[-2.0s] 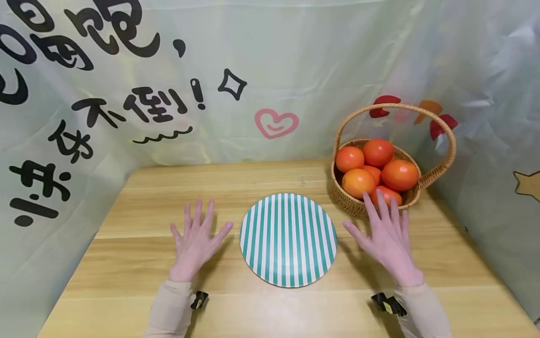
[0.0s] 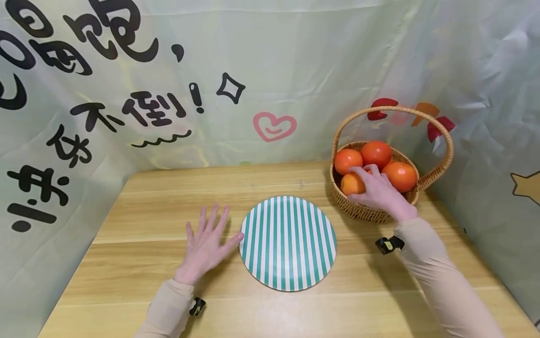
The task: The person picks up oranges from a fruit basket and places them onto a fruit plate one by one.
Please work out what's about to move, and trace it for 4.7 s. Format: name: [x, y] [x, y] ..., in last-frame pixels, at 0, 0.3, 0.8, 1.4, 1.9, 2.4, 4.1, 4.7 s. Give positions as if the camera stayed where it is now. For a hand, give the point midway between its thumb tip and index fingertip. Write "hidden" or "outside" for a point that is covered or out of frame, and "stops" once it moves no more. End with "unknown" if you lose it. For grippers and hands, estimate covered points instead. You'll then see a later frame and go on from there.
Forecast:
small light orange: [355, 185] [355, 186] [356, 185] [360, 183] [355, 183] [340, 190] hidden [286, 204]

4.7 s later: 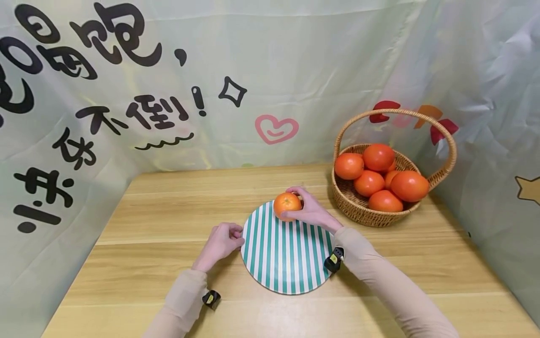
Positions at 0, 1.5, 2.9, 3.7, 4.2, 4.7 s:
right hand: [288, 204] [289, 205] [394, 179] [406, 184] stops

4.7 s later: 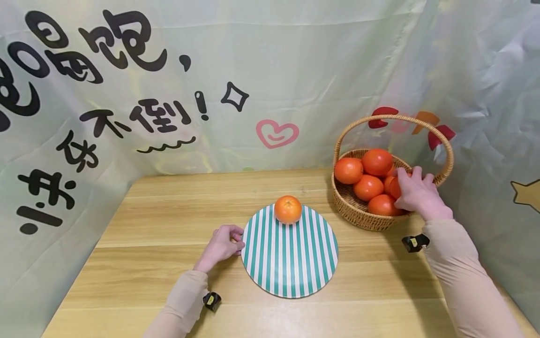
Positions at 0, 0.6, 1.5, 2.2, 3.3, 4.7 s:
reddish orange: [406, 189] [399, 182] [380, 185] [367, 189] [338, 202] [319, 215]
right hand: [405, 188] [395, 183] [382, 181] [366, 183] [337, 202] [320, 216]

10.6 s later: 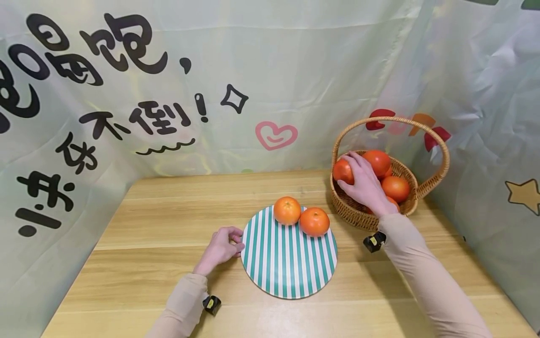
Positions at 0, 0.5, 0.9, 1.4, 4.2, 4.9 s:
reddish orange: [346, 171] [346, 171] [346, 171] [346, 171] [347, 191] [340, 206]
right hand: [346, 169] [346, 171] [346, 172] [345, 172] [343, 191] [340, 207]

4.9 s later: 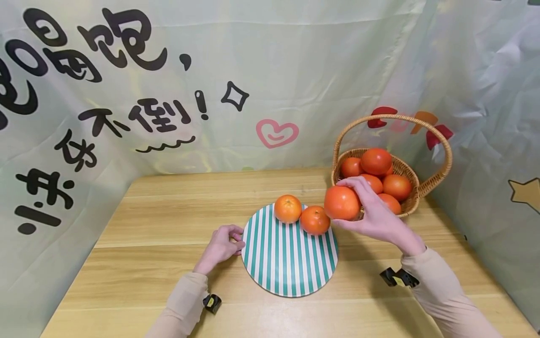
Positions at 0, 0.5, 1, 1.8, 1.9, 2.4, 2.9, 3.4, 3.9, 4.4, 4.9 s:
reddish orange: [342, 205] [336, 218] [333, 226] [326, 239] [326, 240] [324, 245] [322, 250] stops
right hand: [341, 206] [334, 221] [331, 229] [325, 242] [325, 243] [323, 248] stops

